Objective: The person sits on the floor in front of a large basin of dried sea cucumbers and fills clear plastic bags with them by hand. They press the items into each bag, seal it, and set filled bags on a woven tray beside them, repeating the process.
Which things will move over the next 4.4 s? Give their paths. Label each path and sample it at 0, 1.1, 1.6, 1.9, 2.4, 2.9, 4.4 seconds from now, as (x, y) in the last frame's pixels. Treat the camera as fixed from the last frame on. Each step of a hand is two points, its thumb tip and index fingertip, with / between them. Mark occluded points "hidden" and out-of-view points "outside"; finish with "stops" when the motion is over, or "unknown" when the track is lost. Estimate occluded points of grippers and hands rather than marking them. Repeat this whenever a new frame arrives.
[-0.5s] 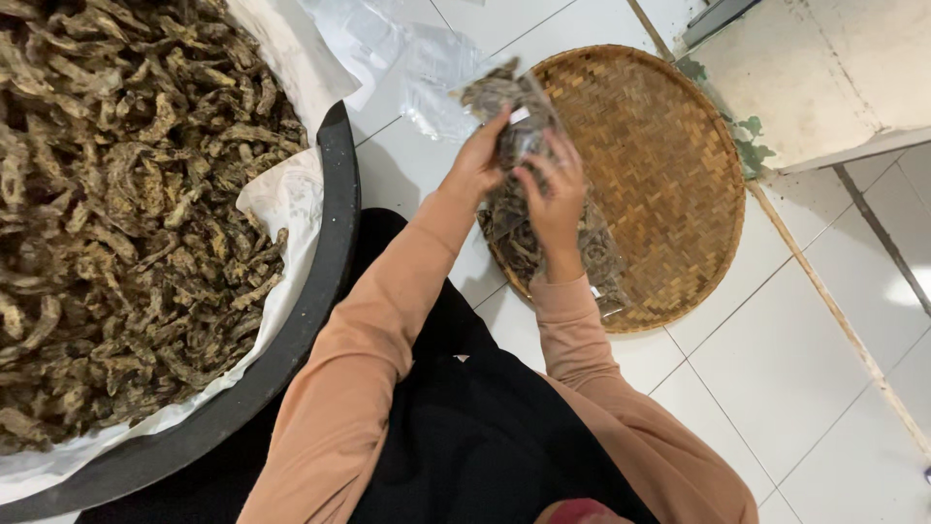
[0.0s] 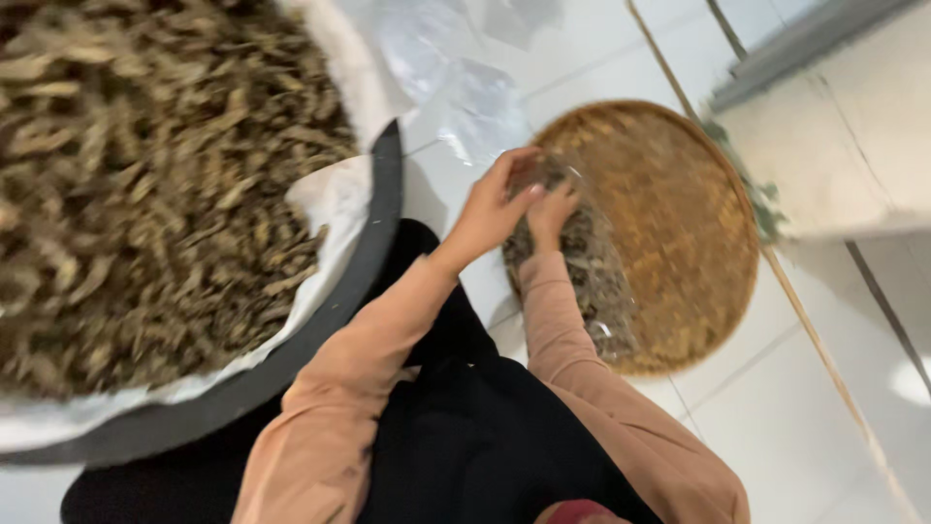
clear plastic bag filled with dried sea cucumbers: (550, 201) (518, 233) stops
empty clear plastic bag: hidden outside outside outside outside outside (146, 132)
left hand: (532, 191)/(530, 160) outside outside/(10, 188) (58, 136)/(52, 165) (57, 145)/(47, 173) (42, 139)/outside (49, 191)/(101, 170)
right hand: (540, 171)/(577, 154) (107, 107)/(81, 83) (70, 197)/(13, 184) (88, 131)/(63, 114) (91, 153)/(32, 113) (101, 147)/(31, 115) (170, 65)/outside

